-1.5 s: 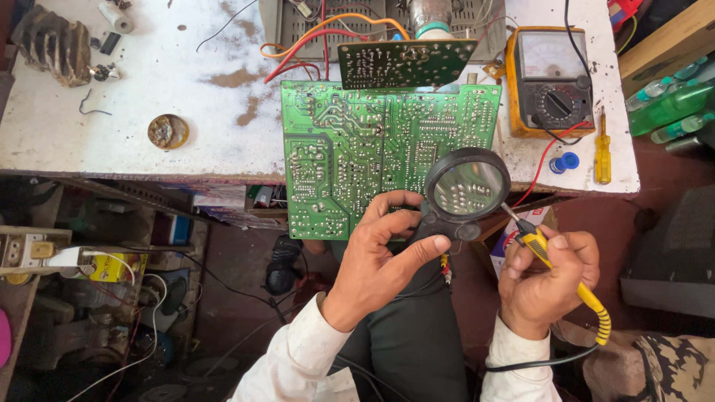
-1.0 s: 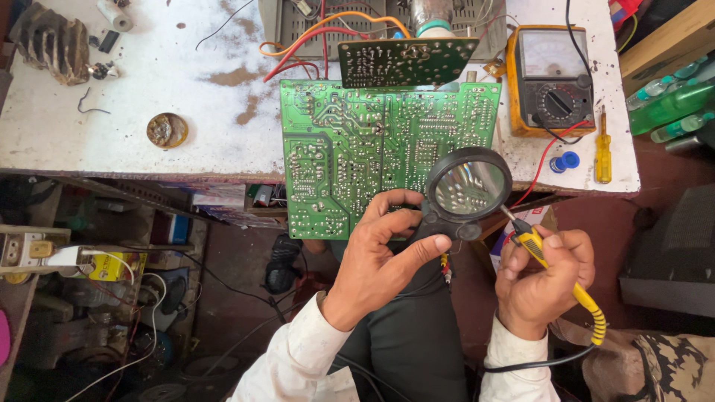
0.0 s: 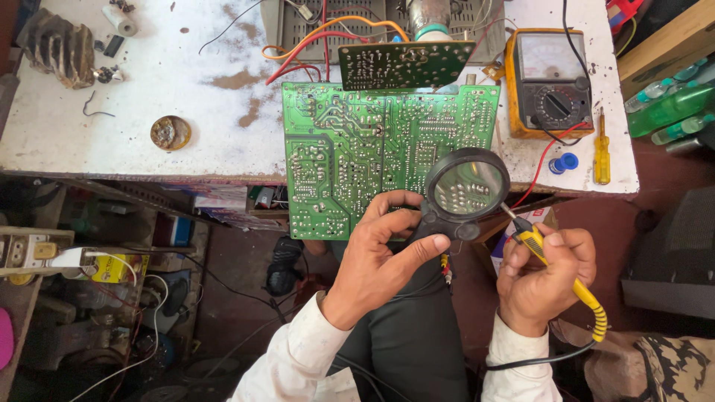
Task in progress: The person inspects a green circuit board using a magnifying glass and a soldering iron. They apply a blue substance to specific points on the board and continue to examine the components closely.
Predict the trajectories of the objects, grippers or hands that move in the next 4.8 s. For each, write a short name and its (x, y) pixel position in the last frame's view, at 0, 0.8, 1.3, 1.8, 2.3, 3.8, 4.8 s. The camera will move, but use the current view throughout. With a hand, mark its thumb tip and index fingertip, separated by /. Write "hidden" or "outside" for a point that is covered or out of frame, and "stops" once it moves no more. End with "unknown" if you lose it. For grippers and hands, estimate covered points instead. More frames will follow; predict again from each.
black magnifying glass: (456, 216) (457, 217) (451, 211) (457, 213) (457, 213) (459, 214) (640, 291)
yellow soldering iron: (533, 240) (553, 252) (587, 256) (592, 265) (536, 242) (582, 256) (430, 146)
left hand: (443, 246)/(427, 225) (444, 246)/(430, 224) (446, 239)/(432, 225) (445, 239)/(429, 222) (444, 242)/(426, 223) (452, 240)/(439, 227) (580, 313)/(590, 289)
right hand: (557, 239)/(552, 240) (581, 257)/(569, 253) (611, 261)/(590, 250) (618, 265)/(602, 275) (556, 242)/(551, 245) (604, 257)/(584, 254) (413, 149)/(416, 134)

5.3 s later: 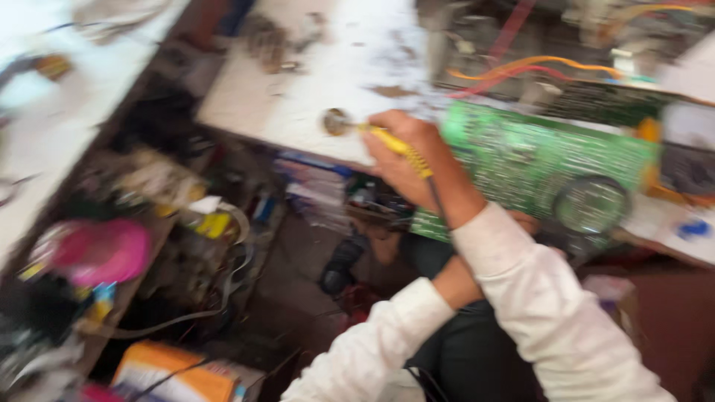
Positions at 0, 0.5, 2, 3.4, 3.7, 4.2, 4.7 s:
black magnifying glass: (579, 232) (460, 208) (467, 211) stops
yellow soldering iron: (385, 136) (627, 252) (544, 230) (549, 232) (544, 231) (583, 253) (594, 254)
left hand: (536, 258)/(530, 242) (454, 234)/(437, 222) (458, 240)/(438, 222) stops
right hand: (360, 134)/(360, 126) (658, 259)/(633, 261) (569, 231)/(560, 227) (573, 227)/(559, 227) (565, 227)/(556, 227) (609, 257)/(602, 257) (615, 254)/(595, 261)

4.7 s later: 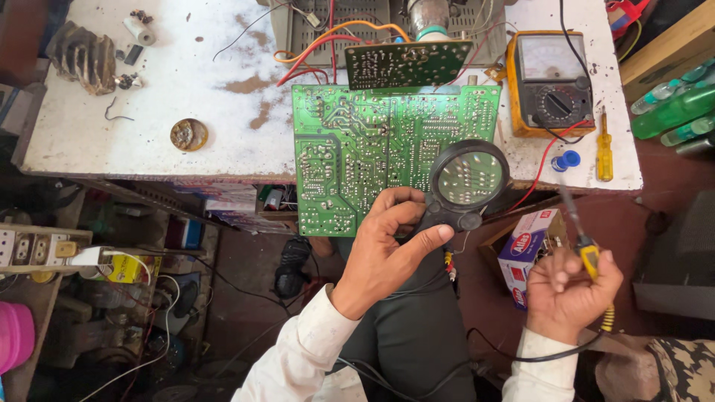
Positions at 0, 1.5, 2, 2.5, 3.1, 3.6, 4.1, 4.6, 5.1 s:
yellow soldering iron: (589, 257) (531, 239) (527, 236) (570, 254) (550, 248) (529, 234) (530, 233) (566, 200) (594, 150)
right hand: (610, 257)/(590, 264) (554, 235)/(544, 235) (546, 233)/(536, 233) (595, 258)/(586, 260) (571, 247)/(561, 242) (550, 231)/(540, 229) (552, 229)/(542, 227) (581, 192)/(570, 202) (593, 131)/(587, 139)

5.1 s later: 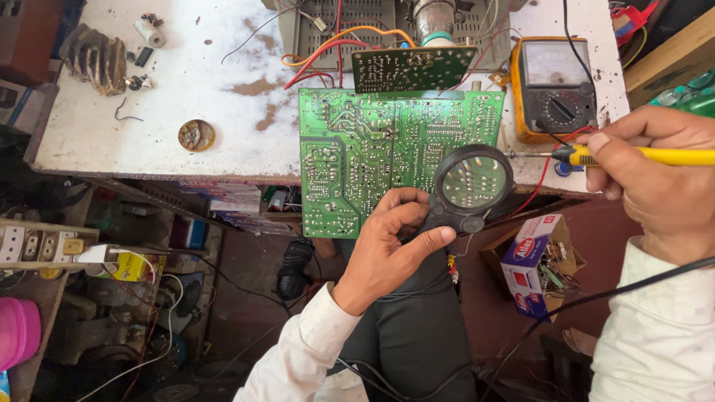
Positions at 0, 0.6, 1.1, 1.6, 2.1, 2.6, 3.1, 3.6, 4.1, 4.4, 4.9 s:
yellow soldering iron: (603, 155) (598, 248) (548, 245) (541, 237) (538, 238) (543, 242) (539, 243) (538, 242) (541, 244) (538, 243) (564, 257)
right hand: (602, 137)/(596, 144) (620, 246)/(598, 257) (571, 244)/(561, 245) (562, 235)/(558, 236) (561, 234)/(551, 245) (566, 240)/(553, 248) (564, 241)/(551, 249) (563, 239)/(552, 244) (565, 241)/(556, 246) (563, 241)/(553, 247) (592, 256)/(575, 260)

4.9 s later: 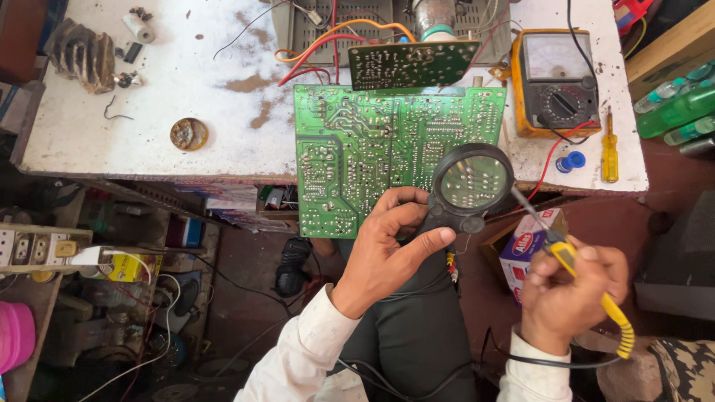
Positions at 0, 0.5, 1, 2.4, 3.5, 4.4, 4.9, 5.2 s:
black magnifying glass: (460, 211) (393, 202) (366, 204) (264, 145) stops
yellow soldering iron: (563, 252) (571, 223) (687, 282) (636, 200) (568, 235) (572, 243) (545, 241) (542, 239)
small blue solder wire spool: (571, 162) (571, 162) (571, 162) (606, 179) (472, 247) (429, 175) stops
left hand: (447, 236)/(433, 224) (391, 231)/(383, 215) (365, 237)/(365, 228) (418, 238)/(417, 215) (472, 260)/(479, 235) (444, 171)/(448, 160) (444, 164)/(447, 152) (445, 164)/(447, 153)
right hand: (591, 251)/(574, 256) (590, 219)/(583, 224) outside/(684, 282) (581, 178)/(633, 171) (510, 240)/(549, 239) (601, 257)/(585, 238) (565, 252)/(556, 238) (561, 251)/(553, 237)

